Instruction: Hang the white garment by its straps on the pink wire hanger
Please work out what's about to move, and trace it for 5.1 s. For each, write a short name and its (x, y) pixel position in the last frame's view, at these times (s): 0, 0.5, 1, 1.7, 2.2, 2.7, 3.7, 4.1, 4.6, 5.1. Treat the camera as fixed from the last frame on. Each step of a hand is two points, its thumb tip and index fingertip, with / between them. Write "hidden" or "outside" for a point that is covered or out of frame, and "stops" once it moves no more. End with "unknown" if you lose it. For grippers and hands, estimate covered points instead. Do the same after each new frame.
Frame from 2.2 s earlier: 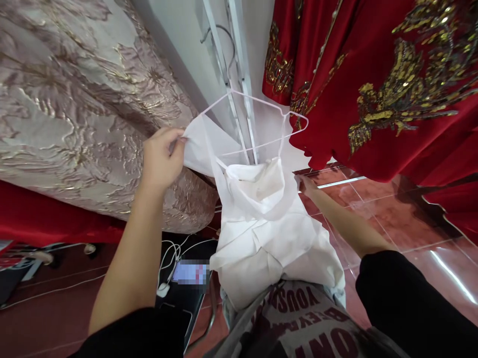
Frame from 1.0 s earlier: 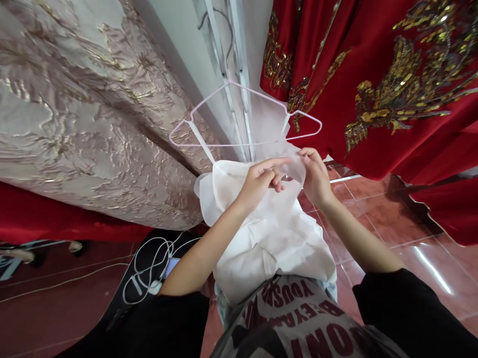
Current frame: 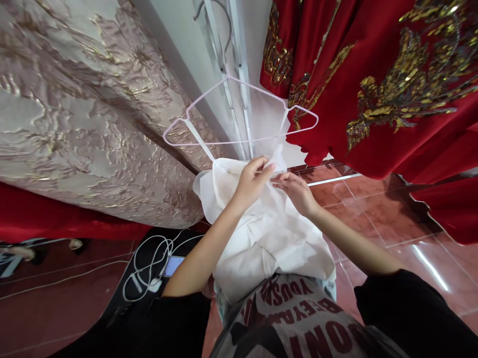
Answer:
white garment: (267, 227) (268, 231) (265, 223) (259, 219) (259, 219) (261, 219) (263, 220) (262, 219) (263, 222) (265, 218)
left hand: (274, 166)/(266, 175) (307, 181)/(306, 186) (259, 158)/(267, 144) (182, 184)/(178, 180) (187, 174)/(190, 172) (175, 160)/(174, 159) (157, 165)/(156, 169) (143, 142)/(132, 138) (163, 119)/(157, 130) (141, 113)/(162, 124)
right hand: (282, 180)/(282, 180) (306, 159)/(293, 175) (338, 124)/(337, 115) (290, 103)/(305, 108) (278, 104)/(287, 114) (282, 103)/(296, 115) (285, 100)/(301, 118) (282, 103)/(298, 118) (279, 108)/(293, 123) (282, 107)/(298, 125)

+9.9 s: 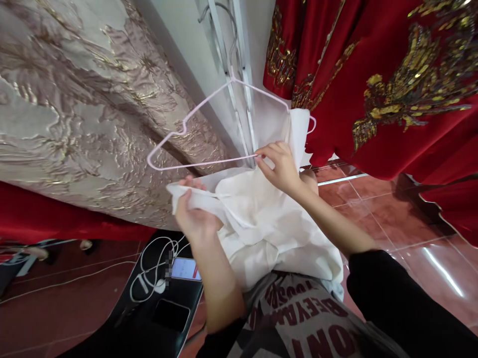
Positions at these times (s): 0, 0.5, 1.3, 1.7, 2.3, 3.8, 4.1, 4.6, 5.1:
white garment: (269, 227) (273, 222) (278, 218) (280, 216) (268, 221) (271, 221) stops
pink wire hanger: (233, 122) (223, 125) (229, 124) (234, 123) (241, 121) (241, 117) stops
left hand: (189, 186)/(185, 181) (218, 159)/(229, 163) (226, 160)/(236, 164) (230, 160)/(238, 164) (247, 165)/(246, 162) (192, 139)/(182, 136) (189, 139)/(187, 145) (187, 139)/(187, 144) (196, 142)/(196, 145)
right hand: (257, 158)/(255, 160) (283, 149)/(284, 132) (302, 112)/(302, 119) (343, 124)/(341, 139) (259, 150)/(258, 156) (317, 135)/(309, 123) (327, 114)/(313, 109) (311, 106)/(303, 111) (305, 108)/(299, 112)

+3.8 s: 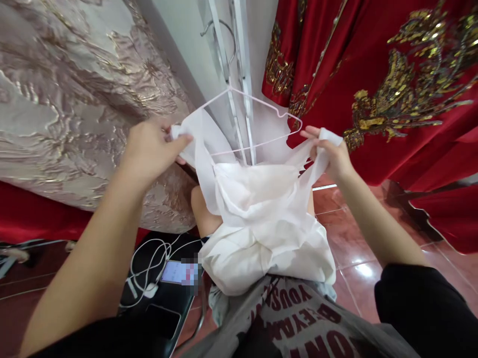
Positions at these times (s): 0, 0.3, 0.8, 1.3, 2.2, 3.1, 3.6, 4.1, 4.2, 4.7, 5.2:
pink wire hanger: (239, 121) (240, 124) (240, 124) (242, 123) (244, 122) (249, 123) stops
left hand: (190, 141)/(180, 138) (187, 141)/(184, 147) (185, 141)/(185, 146) (194, 145)/(194, 148) (231, 159)/(192, 132) (197, 144)/(190, 135) (203, 145)/(197, 136) (209, 146)/(198, 138) (210, 147)/(199, 138) (211, 146)/(198, 137) (169, 144)/(141, 130)
right hand: (310, 142)/(304, 130) (320, 122)/(308, 117) (306, 114)/(298, 119) (300, 115)/(294, 120) (246, 153)/(242, 155) (251, 157)/(247, 162) stops

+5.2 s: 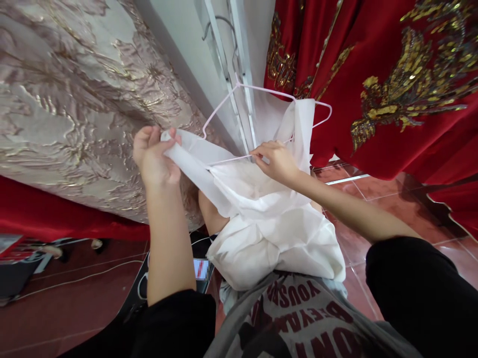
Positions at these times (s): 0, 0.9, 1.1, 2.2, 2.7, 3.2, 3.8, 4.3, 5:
white garment: (273, 221) (271, 221) (270, 222) (264, 221) (257, 222) (268, 221) stops
pink wire hanger: (250, 120) (226, 125) (227, 127) (250, 122) (250, 124) (251, 119) (245, 121) stops
left hand: (174, 146)/(147, 134) (215, 158)/(222, 168) (217, 159)/(223, 169) (213, 191)/(199, 178) (193, 142)/(179, 116) (206, 127)/(213, 128) (195, 120)/(201, 120) (205, 145)/(203, 135) (199, 146)/(204, 114)
right hand: (255, 155)/(252, 161) (282, 140)/(290, 146) (295, 121)/(301, 134) (268, 146)/(273, 135) (266, 153)/(270, 153) (288, 142)/(288, 142) (312, 109)/(307, 111) (286, 113)/(291, 108) (257, 159)/(249, 158)

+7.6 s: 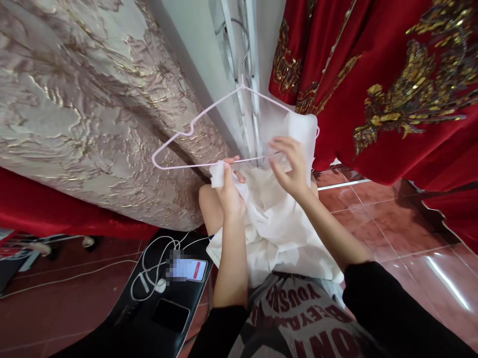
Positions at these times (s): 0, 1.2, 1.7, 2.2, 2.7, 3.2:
pink wire hanger: (239, 126) (249, 121) (255, 119) (263, 119) (262, 120) (250, 122)
left hand: (227, 159)/(232, 163) (226, 161)/(229, 158) (224, 192)/(217, 188) (188, 158)/(194, 153) (217, 136)/(204, 142) (198, 132)/(182, 144)
right hand: (273, 155)/(270, 142) (317, 147)/(315, 148) (253, 146)/(254, 123) (273, 145)/(275, 128) (270, 152)/(270, 133) (325, 122)/(328, 125)

